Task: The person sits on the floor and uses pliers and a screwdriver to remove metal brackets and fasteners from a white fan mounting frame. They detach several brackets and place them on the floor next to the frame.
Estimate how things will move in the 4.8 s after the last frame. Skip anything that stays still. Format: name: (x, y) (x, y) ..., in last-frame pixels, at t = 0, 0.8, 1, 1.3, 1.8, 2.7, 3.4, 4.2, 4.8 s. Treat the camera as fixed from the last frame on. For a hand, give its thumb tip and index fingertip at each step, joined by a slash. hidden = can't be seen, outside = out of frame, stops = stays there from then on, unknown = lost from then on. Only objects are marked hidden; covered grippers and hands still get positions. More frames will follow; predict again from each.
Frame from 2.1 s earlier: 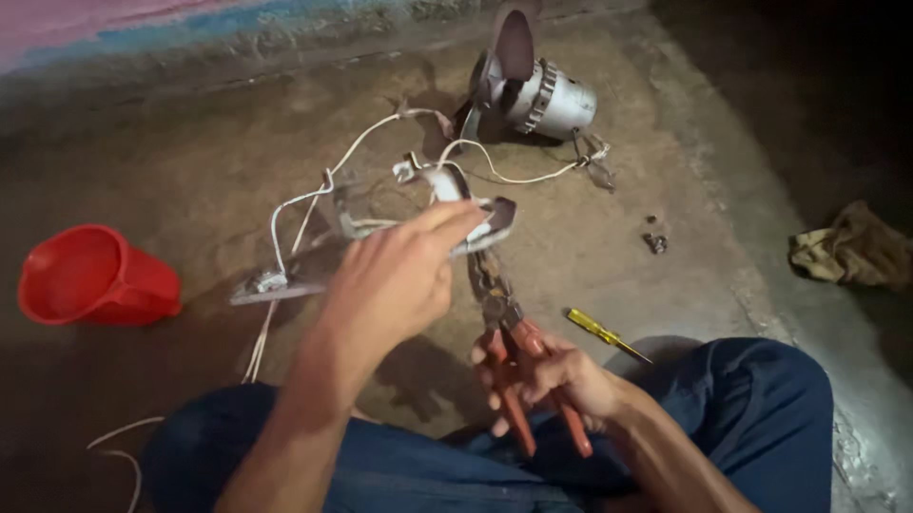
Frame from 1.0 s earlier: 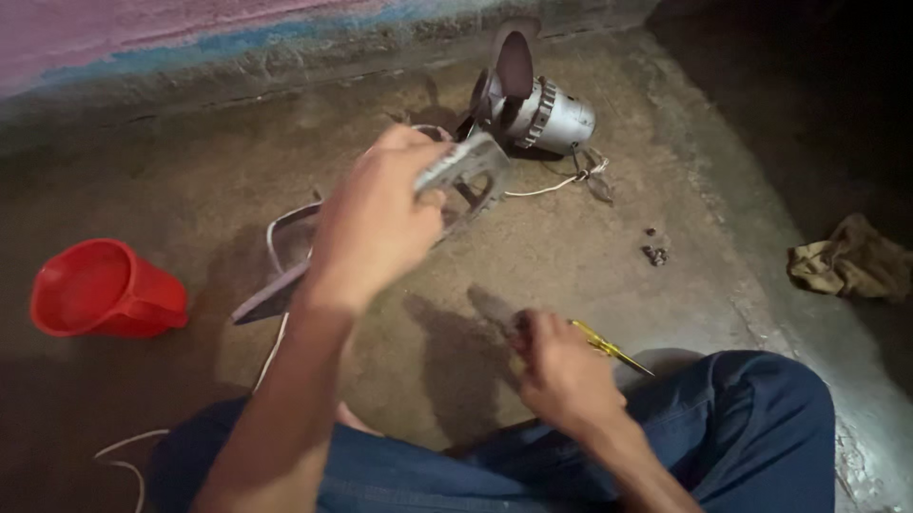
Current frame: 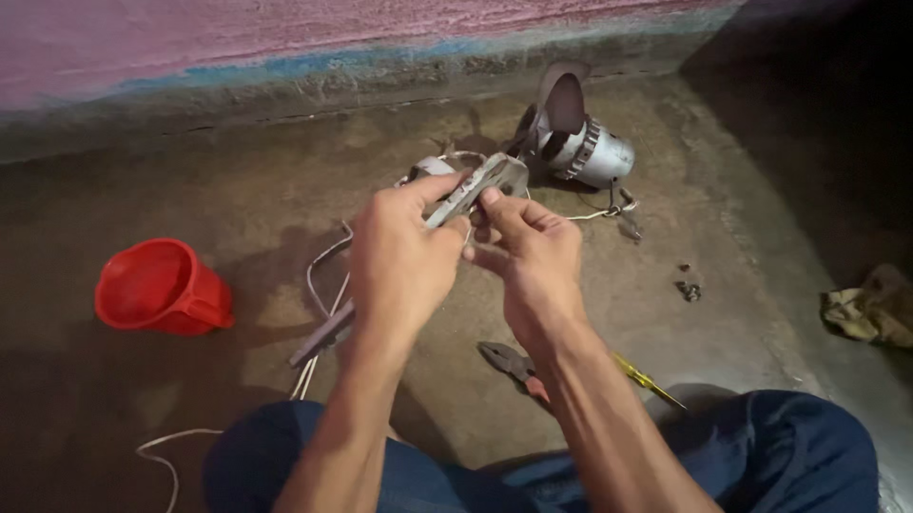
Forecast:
white metal fan mounting frame: (414, 249) (414, 246) (414, 245) (416, 245) (418, 245) (432, 272) (510, 321) (408, 286) (414, 293)
curved white metal bracket: (431, 168) (431, 162) (431, 162) (434, 161) (435, 163) (456, 184) (503, 222) (503, 252) (556, 337)
left hand: (465, 218)/(468, 174) (462, 212)/(465, 162) (464, 209)/(462, 164) (465, 212)/(462, 165) (463, 215)/(464, 164) (481, 248)/(480, 194) (529, 258)/(533, 237) (478, 249)/(496, 234) (553, 351)/(550, 321)
right hand: (490, 195)/(476, 207) (487, 192)/(484, 195) (487, 208)/(495, 191) (492, 189)/(485, 201) (489, 196)/(488, 192) (515, 216)/(486, 215) (615, 249)/(573, 276) (507, 289)/(518, 279) (573, 339)/(557, 342)

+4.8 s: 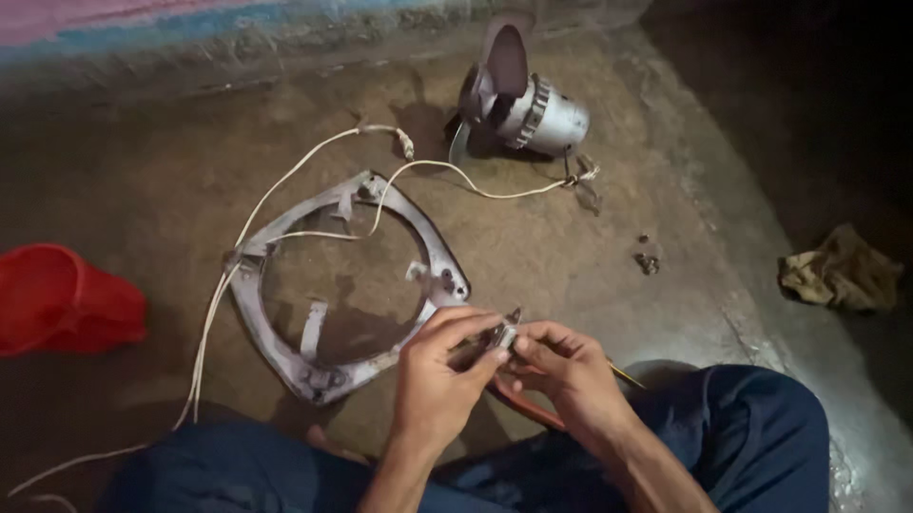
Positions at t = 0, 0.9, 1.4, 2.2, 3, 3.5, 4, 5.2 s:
curved white metal bracket: (502, 336) (499, 337) (503, 352) (495, 364) (487, 344) (500, 337) (502, 343) (586, 269)
left hand: (498, 353)/(494, 321) (486, 336)/(484, 324) (479, 332)/(483, 332) (485, 345)/(475, 353) (477, 336)/(468, 339) (488, 349)/(495, 330) (496, 338)/(503, 332) (593, 285)/(599, 257)
right hand: (521, 337)/(506, 340) (525, 342)/(506, 339) (535, 339)/(518, 338) (518, 364)/(503, 360) (516, 335)/(501, 344) (559, 318)/(546, 300) (544, 313)/(536, 313) (656, 286)/(652, 276)

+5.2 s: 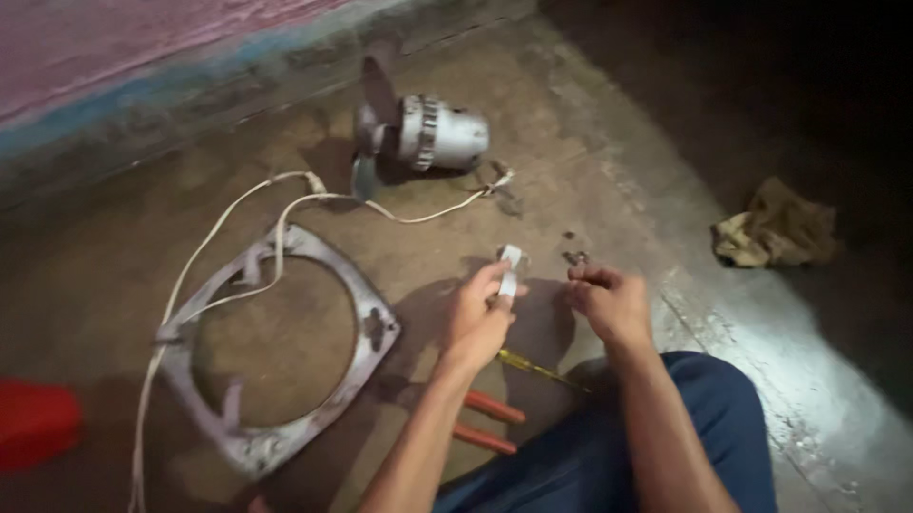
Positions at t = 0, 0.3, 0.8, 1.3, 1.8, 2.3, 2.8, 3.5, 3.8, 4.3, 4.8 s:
white metal fan mounting frame: (275, 349) (275, 349) (275, 349) (295, 341) (303, 322) (222, 339) (244, 354) (291, 366) (283, 388) (317, 386) (303, 398)
red-handled pliers: (464, 410) (464, 410) (464, 410) (464, 410) (436, 395) (436, 399) (315, 484) (410, 488) (450, 490) (442, 507) (459, 499)
curved white metal bracket: (508, 275) (548, 260) (544, 276) stops
left hand: (508, 294)/(511, 264) (540, 281)/(542, 248) (215, 414)/(174, 353) (290, 419)/(278, 406) (254, 360)/(281, 362) (100, 383)/(148, 353) (140, 443)/(187, 426) (210, 466)/(180, 439) outside/(248, 489) outside/(267, 490) outside/(257, 487)
right hand: (574, 282)/(570, 271) (584, 268)/(579, 258) (506, 326)/(501, 283) (489, 397)/(490, 381) (442, 435)/(435, 396) (454, 426)/(451, 404) outside (440, 501)/(434, 507) (497, 502)/(488, 509) (507, 490)/(493, 495) (514, 462)/(505, 462)

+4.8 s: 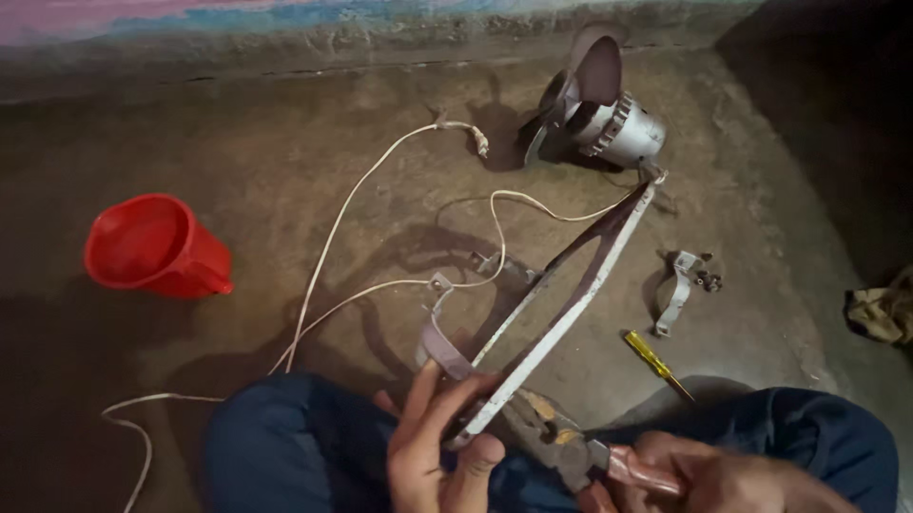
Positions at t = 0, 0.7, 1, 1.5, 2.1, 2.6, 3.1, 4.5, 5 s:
white metal fan mounting frame: (556, 313) (565, 311) (571, 293) (494, 300) (480, 300) (501, 293) (509, 304) (484, 285) (480, 277)
red-handled pliers: (596, 462) (586, 463) (620, 416) (623, 442) (508, 428) (548, 423) (577, 405) (557, 375) (560, 372)
left hand: (493, 451)/(480, 381) (508, 408)/(496, 373) (517, 385)/(511, 357) (422, 361)/(433, 338) (405, 366)/(400, 340) (443, 398)/(446, 379) (462, 412)/(457, 403) (436, 379)/(433, 386) (439, 372)/(439, 366)
right hand: (673, 441)/(659, 440) (615, 468)/(614, 464) (639, 452)/(655, 435) (642, 459)/(629, 465) (521, 464)/(517, 438) (550, 445)/(572, 422) (623, 439)/(624, 413) (604, 414)/(597, 415) (588, 397)/(561, 391)

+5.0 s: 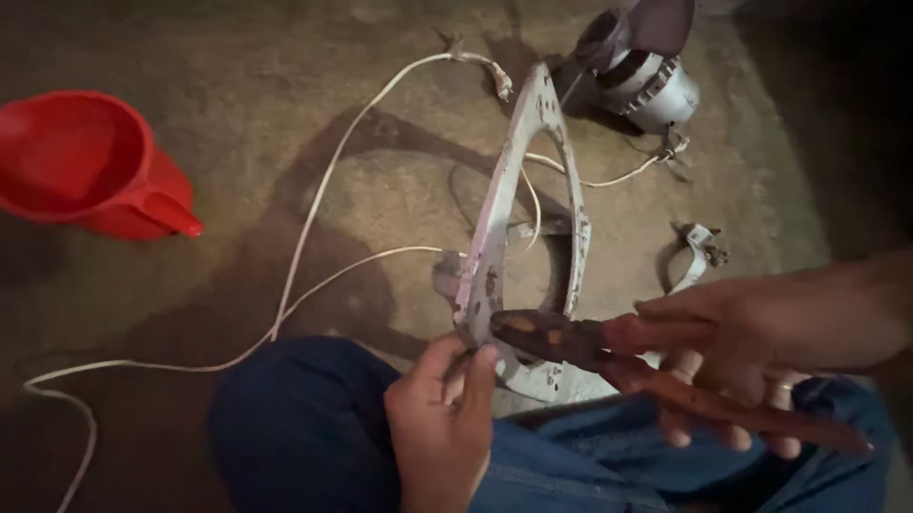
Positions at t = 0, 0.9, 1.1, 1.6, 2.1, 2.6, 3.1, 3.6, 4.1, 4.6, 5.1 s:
white metal fan mounting frame: (524, 242) (523, 243) (530, 247) (556, 259) (560, 255) (559, 258) (567, 257) (565, 249) (570, 260) (523, 259) (529, 204)
red-handled pliers: (628, 356) (605, 328) (626, 356) (684, 407) (674, 374) (677, 363) (694, 360) (678, 345) (725, 362) (642, 314) (642, 314)
left hand: (490, 352)/(488, 346) (477, 342)/(467, 338) (463, 346)/(469, 337) (493, 373)/(498, 334) (483, 377)/(488, 337) (524, 383)/(504, 333) (534, 381)/(524, 360) (536, 390)/(523, 370) (491, 345)/(502, 331) (418, 317)/(433, 293) (464, 228)/(443, 193)
right hand: (697, 393)/(636, 379) (668, 354)/(654, 279) (644, 384)/(658, 307) (692, 444)/(712, 415) (678, 422)/(678, 399) (682, 396)/(682, 374) (663, 370)/(712, 330) (690, 360)/(741, 307) (722, 379)/(735, 340) (610, 346)/(636, 300) (682, 343)/(689, 315)

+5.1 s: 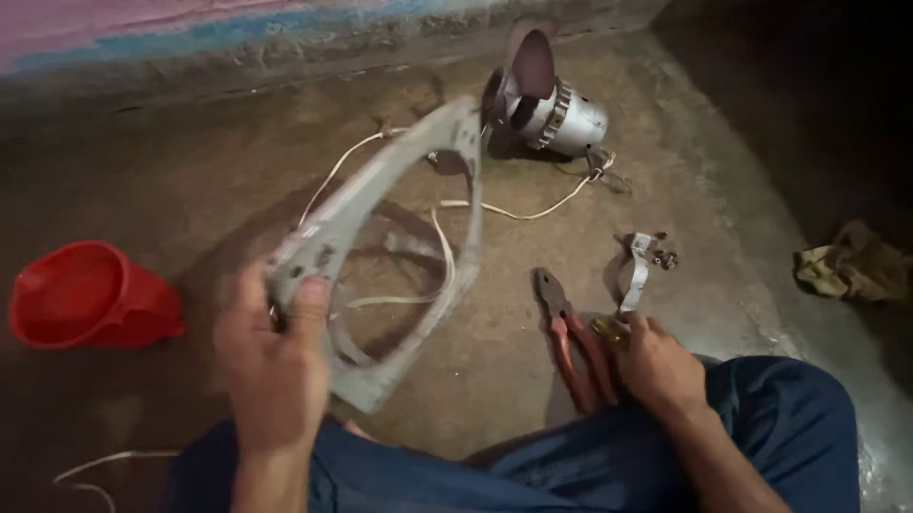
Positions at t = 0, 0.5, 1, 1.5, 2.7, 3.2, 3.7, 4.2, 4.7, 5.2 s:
white metal fan mounting frame: (382, 256) (424, 300) (413, 292) (416, 292) (413, 272) (411, 267) (413, 276) (417, 279) stops
yellow screwdriver: (613, 331) (621, 312) (497, 351) (469, 358) (380, 337) (296, 371) (295, 380) (324, 378) (320, 387) (327, 378)
left hand: (323, 286)/(307, 263) (460, 388)/(467, 366) (450, 369)/(463, 348) (458, 366)/(460, 353) (456, 360)/(461, 337) (463, 353)/(472, 329) (470, 349)/(474, 330) (478, 347)/(485, 330) (485, 349)/(495, 335) (484, 350)/(495, 339)
right hand: (624, 344)/(628, 316) (617, 321)/(643, 278) (521, 356)/(551, 321) (503, 354)/(534, 321) (443, 298)/(449, 248) (406, 313)/(399, 280) (417, 323)/(398, 300) (432, 326)/(406, 302) (439, 330)/(404, 304) (449, 337)/(412, 309)

